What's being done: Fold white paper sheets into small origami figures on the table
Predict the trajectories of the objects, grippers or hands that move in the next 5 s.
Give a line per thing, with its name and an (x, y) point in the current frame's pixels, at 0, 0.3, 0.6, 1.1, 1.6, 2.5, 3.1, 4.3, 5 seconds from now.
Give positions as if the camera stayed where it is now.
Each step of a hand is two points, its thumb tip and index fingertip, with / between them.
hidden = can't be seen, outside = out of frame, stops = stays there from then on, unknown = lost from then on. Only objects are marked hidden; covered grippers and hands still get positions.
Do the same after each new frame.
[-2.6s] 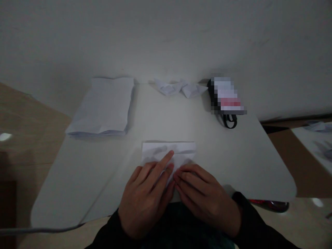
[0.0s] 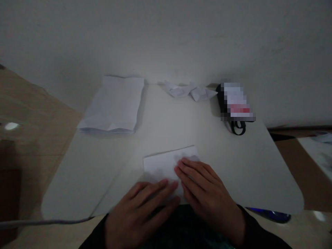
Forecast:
white paper sheet folded into a triangular hat shape: (170, 171) (166, 181) (167, 175) (169, 172) (169, 168) (169, 169) (169, 168) (165, 170) (165, 173)
left hand: (162, 210)/(180, 202) (145, 208)/(163, 203) (158, 192)/(161, 193) (164, 178)/(161, 178) (164, 171)/(158, 171) (166, 168)/(158, 169) (165, 168)/(158, 170) (159, 207)/(173, 198) (157, 212)/(167, 195)
right hand: (185, 182)/(174, 170) (183, 188)/(173, 181) (182, 189)/(173, 182) (183, 191)/(172, 181) (184, 196)/(170, 183) (185, 198)/(170, 187) (185, 193)/(169, 183) stops

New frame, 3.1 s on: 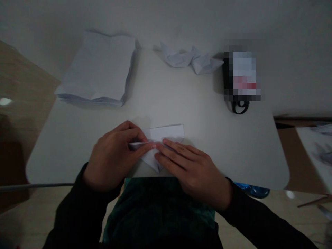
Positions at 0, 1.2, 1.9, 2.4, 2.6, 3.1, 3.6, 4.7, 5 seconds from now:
white paper sheet folded into a triangular hat shape: (158, 144) (154, 145) (152, 149) (153, 148) (153, 147) (152, 148) (154, 145) stops
left hand: (153, 144)/(146, 145) (145, 180)/(160, 172) (142, 184)/(153, 168) (140, 182)/(154, 171) (141, 185)/(159, 176) (137, 188)/(159, 179) (128, 188)/(159, 180) (145, 159)/(144, 155) (150, 166)/(153, 148)

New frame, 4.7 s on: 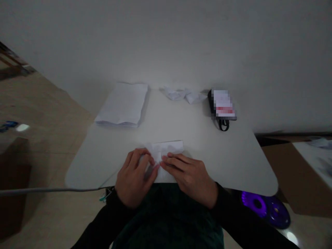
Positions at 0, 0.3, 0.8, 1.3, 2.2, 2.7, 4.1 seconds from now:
white paper sheet folded into a triangular hat shape: (161, 154) (161, 154) (161, 154) (159, 156) (159, 158) (160, 158) (161, 162)
left hand: (155, 166)/(154, 163) (159, 172)/(161, 157) (156, 162)/(157, 161) (152, 158)/(150, 142) (161, 166)/(160, 155) (158, 164)/(161, 153) (154, 183)/(154, 163)
right hand: (172, 172)/(160, 164) (171, 171)/(159, 166) (163, 156)/(164, 138) (162, 156)/(164, 143) (161, 164)/(161, 163) (158, 169)/(155, 166) (182, 164)/(172, 157)

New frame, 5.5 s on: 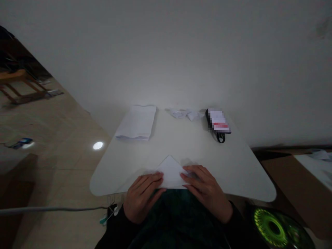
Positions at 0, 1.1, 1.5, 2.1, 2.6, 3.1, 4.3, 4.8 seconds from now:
white paper sheet folded into a triangular hat shape: (171, 175) (173, 170) (172, 166) (173, 166) (176, 165) (178, 117) (177, 123) (178, 117)
left hand: (162, 188)/(164, 182) (163, 173)/(168, 169) (175, 188)/(179, 174) (160, 177)/(157, 172) (169, 172)/(166, 166) (171, 120)/(169, 113) (171, 124)/(170, 117) unknown
right hand: (186, 184)/(180, 176) (185, 168)/(189, 171) (185, 177)/(176, 175) (192, 178)/(190, 175) (186, 171)/(189, 171) (184, 124)/(186, 120) (188, 129)/(182, 124) (187, 127)/(182, 124)

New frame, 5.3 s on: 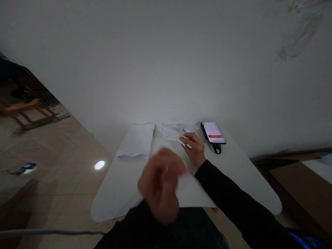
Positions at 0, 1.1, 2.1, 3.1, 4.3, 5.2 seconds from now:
right hand: (183, 142)/(179, 140) (180, 142)/(179, 143) (183, 138)/(190, 134) (182, 144)/(179, 137) (182, 140)/(184, 139) (182, 143)/(187, 139)

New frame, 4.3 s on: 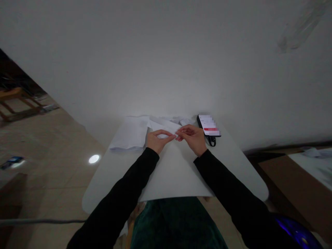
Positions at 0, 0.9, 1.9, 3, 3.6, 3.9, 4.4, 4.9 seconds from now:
white paper sheet folded into a triangular hat shape: (167, 129) (167, 128) (176, 128) (177, 130) (177, 130) (177, 130) (176, 130) (174, 130)
left hand: (176, 136)/(172, 136) (174, 134)/(170, 134) (176, 140)/(173, 125) (167, 136)/(167, 132) (168, 136)/(166, 134) (168, 135)/(165, 133) (165, 130)/(164, 127) (164, 134)/(162, 125)
right hand: (177, 132)/(179, 131) (177, 135)/(182, 131) (183, 128)/(187, 133) (187, 127)/(191, 127) (187, 128)/(190, 127) (186, 128)/(191, 128) (186, 129)/(188, 127) (185, 136)/(184, 128)

